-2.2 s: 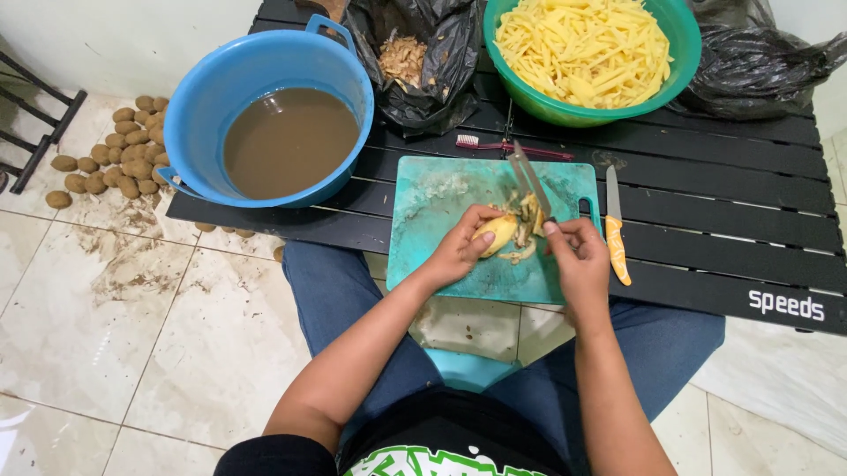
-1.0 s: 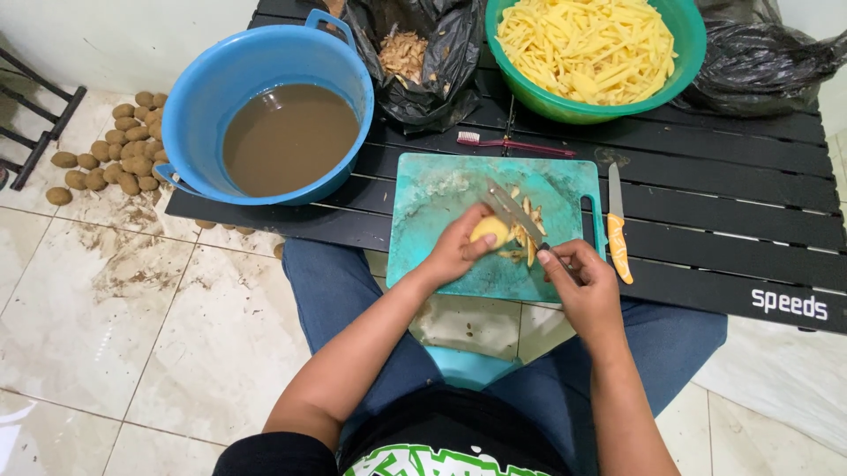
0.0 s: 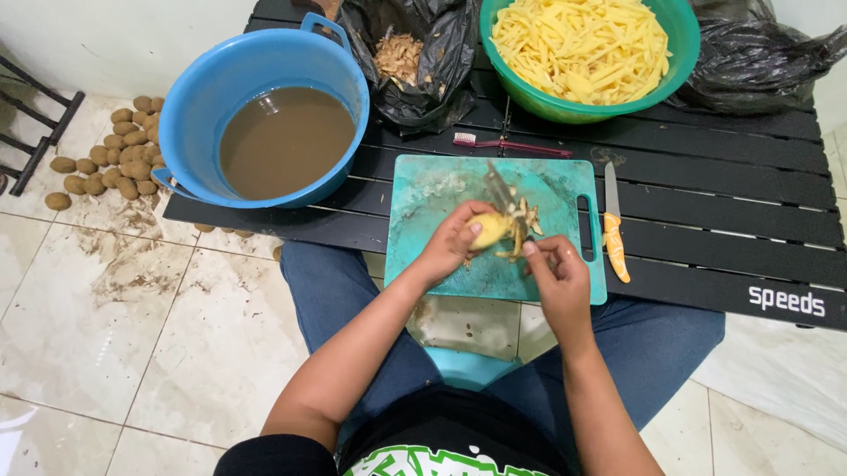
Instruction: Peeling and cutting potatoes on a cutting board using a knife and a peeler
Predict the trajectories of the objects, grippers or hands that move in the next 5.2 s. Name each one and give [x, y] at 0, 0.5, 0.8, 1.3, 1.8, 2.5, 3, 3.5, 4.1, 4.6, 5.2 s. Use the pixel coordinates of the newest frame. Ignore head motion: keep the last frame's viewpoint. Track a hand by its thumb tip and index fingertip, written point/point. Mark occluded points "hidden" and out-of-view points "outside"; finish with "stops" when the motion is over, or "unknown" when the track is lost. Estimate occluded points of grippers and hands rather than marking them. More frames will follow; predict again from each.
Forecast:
peeled yellow potato: [488, 230] [476, 209] [470, 203] [423, 180] [423, 181] [445, 186] [459, 189] [455, 191] [464, 198] [465, 200] [480, 207]
metal peeler with black handle: [513, 219] [533, 219] [537, 210] [502, 254] [505, 253] [517, 233] [530, 235] [503, 229] [510, 217] [515, 223] [538, 209]
left hand: [481, 222]/[494, 212] [472, 211]/[468, 195] [477, 208]/[465, 187] [423, 180]/[407, 175] [421, 179]/[405, 175] [451, 188]/[426, 173] [453, 191]/[447, 166] [451, 185]/[453, 176] [461, 192]/[461, 179] [463, 195]/[461, 181] [473, 206]/[468, 187]
right hand: [526, 246]/[529, 248] [546, 244]/[546, 251] [548, 243]/[548, 247] [516, 277]/[510, 279] [519, 277]/[514, 275] [530, 259]/[525, 257] [536, 258]/[535, 247] [511, 255]/[521, 241] [515, 239]/[524, 232] [523, 252]/[534, 242] [547, 230]/[552, 228]

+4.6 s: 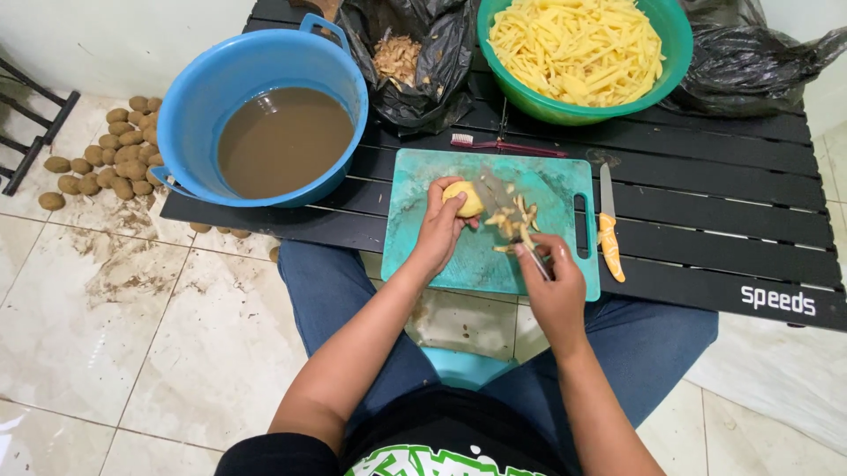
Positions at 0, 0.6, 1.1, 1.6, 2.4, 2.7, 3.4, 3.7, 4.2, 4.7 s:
peeled yellow potato: [463, 200] [478, 207] [467, 203] [479, 208] [464, 192] [471, 196] [459, 188] [456, 187] [463, 191] [462, 195]
metal peeler with black handle: [512, 222] [535, 208] [511, 224] [540, 198] [509, 226] [511, 214] [530, 222] [488, 235] [490, 235] [504, 241]
left hand: [461, 194]/[459, 180] [470, 205]/[466, 186] [466, 200]/[464, 184] [469, 206]/[457, 190] [463, 195]/[457, 176] [470, 198]/[462, 180] [445, 184]/[447, 164] [443, 184]/[455, 169] [450, 192]/[461, 175] [450, 194]/[454, 188]
right hand: [520, 251]/[531, 241] [544, 229]/[548, 227] [513, 252]/[523, 250] [548, 225]/[553, 226] [514, 251]/[526, 250] [514, 239]/[525, 239] [538, 251]/[542, 248] [497, 259]/[507, 256] [497, 256]/[509, 252] [513, 265]/[524, 258]

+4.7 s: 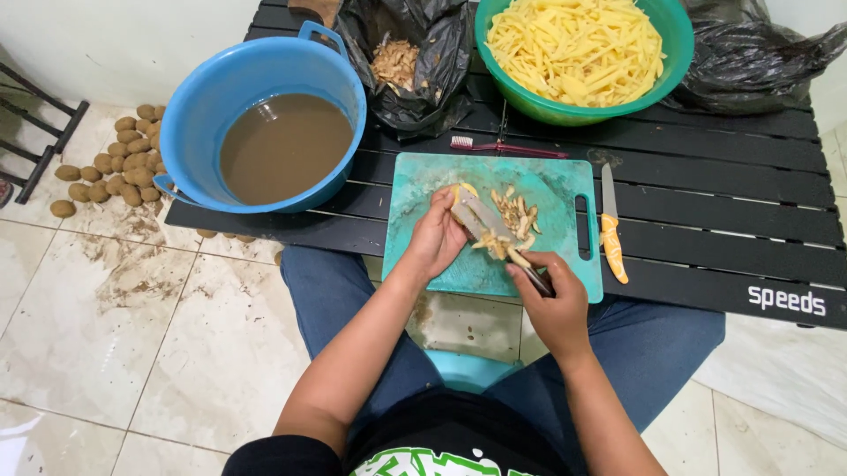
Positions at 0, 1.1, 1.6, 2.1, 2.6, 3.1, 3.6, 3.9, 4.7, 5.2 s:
peeled yellow potato: [462, 197] [457, 199] [464, 206] [460, 206] [456, 197] [459, 212] [457, 199] [466, 220] [454, 201] [447, 200]
metal peeler with black handle: [503, 243] [504, 246] [505, 238] [509, 230] [485, 243] [503, 230] [486, 244] [502, 215] [554, 214] [530, 204]
left hand: [450, 196]/[454, 190] [447, 194]/[447, 190] [455, 198]/[454, 191] [447, 193]/[451, 189] [441, 187]/[453, 197] [451, 191]/[456, 195] [442, 194]/[455, 188] [458, 201]/[466, 196] [457, 187]/[460, 174] [480, 208]/[478, 177]
right hand: [512, 267]/[523, 260] [511, 268]/[523, 263] [510, 258]/[519, 255] [518, 255]/[525, 253] [490, 264]/[504, 257] [505, 249]/[518, 244] [494, 269]/[505, 265] [506, 245]/[516, 243] [559, 252]/[566, 240] [539, 246]/[548, 228]

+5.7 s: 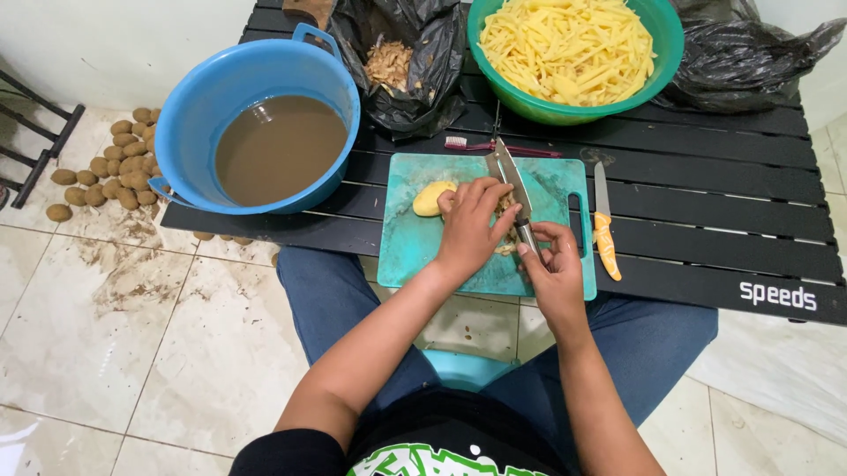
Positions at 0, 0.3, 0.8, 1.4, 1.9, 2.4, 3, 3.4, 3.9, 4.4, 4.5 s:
metal peeler with black handle: [517, 201] [520, 201] [542, 202] [548, 208] [550, 207] [543, 209] [549, 205] [596, 202] [652, 217] [645, 231] [646, 239]
left hand: [518, 210]/[510, 190] [512, 206]/[510, 201] [512, 217]/[509, 217] [516, 229]/[516, 219] [535, 225]/[525, 219] [533, 215]/[533, 212] [537, 219]/[537, 216] [513, 228]/[505, 212] [495, 210]/[509, 209] [414, 96]/[456, 83] [424, 94]/[469, 75]
right hand: [525, 245]/[535, 229] [526, 245]/[536, 230] [546, 245]/[558, 228] [550, 250]/[563, 234] [552, 252]/[566, 236] [550, 245]/[554, 231] [554, 246]/[563, 230] [594, 241]/[608, 228] [648, 253]/[666, 242] [639, 246]/[657, 238] [598, 235]/[588, 212]

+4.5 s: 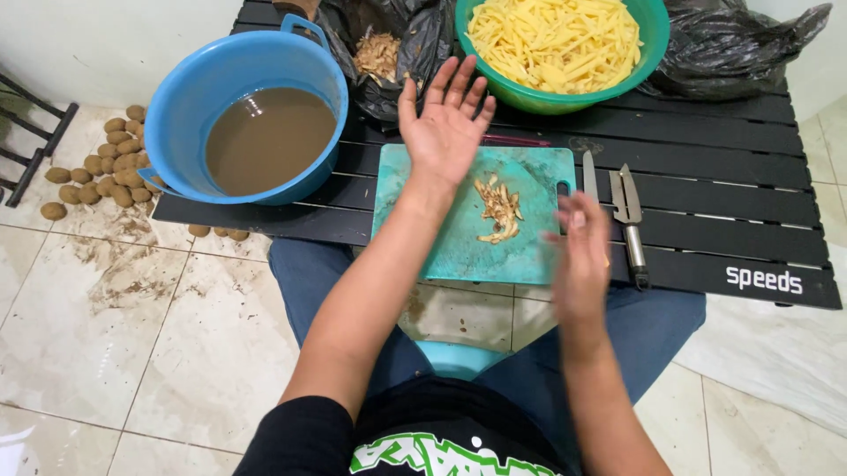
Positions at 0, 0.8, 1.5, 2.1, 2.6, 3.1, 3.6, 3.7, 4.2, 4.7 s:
peeled yellow potato: [426, 184] [426, 184] [426, 184] [431, 184] [424, 177] [422, 189] [426, 191] [428, 191] [331, 107] [276, 155]
metal peeler with black handle: [631, 225] [631, 225] [631, 225] [631, 225] [631, 225] [621, 216] [623, 206] [595, 203] [534, 208] [531, 205]
left hand: [411, 80]/[456, 61] [450, 45]/[514, 21] [436, 151]/[446, 154] [436, 209]/[441, 165] [418, 155]/[453, 166] [434, 169]/[446, 183] [434, 165]/[471, 179] [432, 164]/[469, 180] [379, 123]/[337, 91] [295, 145]/[286, 138]
right hand: [583, 217]/[574, 195] [562, 181]/[465, 166] [690, 306]/[732, 312] [779, 286]/[818, 286] [613, 243]/[640, 225] [630, 251]/[648, 234] [627, 239]/[636, 221] [600, 238]/[614, 218] [543, 239]/[551, 219] [545, 239]/[551, 220]

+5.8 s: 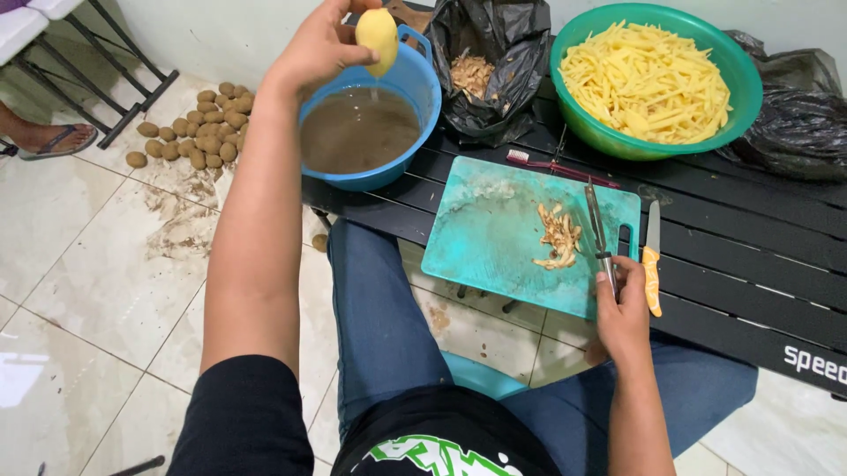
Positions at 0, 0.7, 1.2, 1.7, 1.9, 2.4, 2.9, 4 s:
peeled yellow potato: [376, 41] [381, 102] [364, 126] [363, 130] [364, 130] [365, 131] [367, 136] [365, 128]
left hand: [376, 57]/[382, 9] [382, 124]/[385, 93] [364, 145]/[367, 118] [359, 145]/[367, 133] [362, 147]/[369, 118] [367, 149]/[357, 115] [368, 142]/[368, 126] [358, 128]/[383, 128]

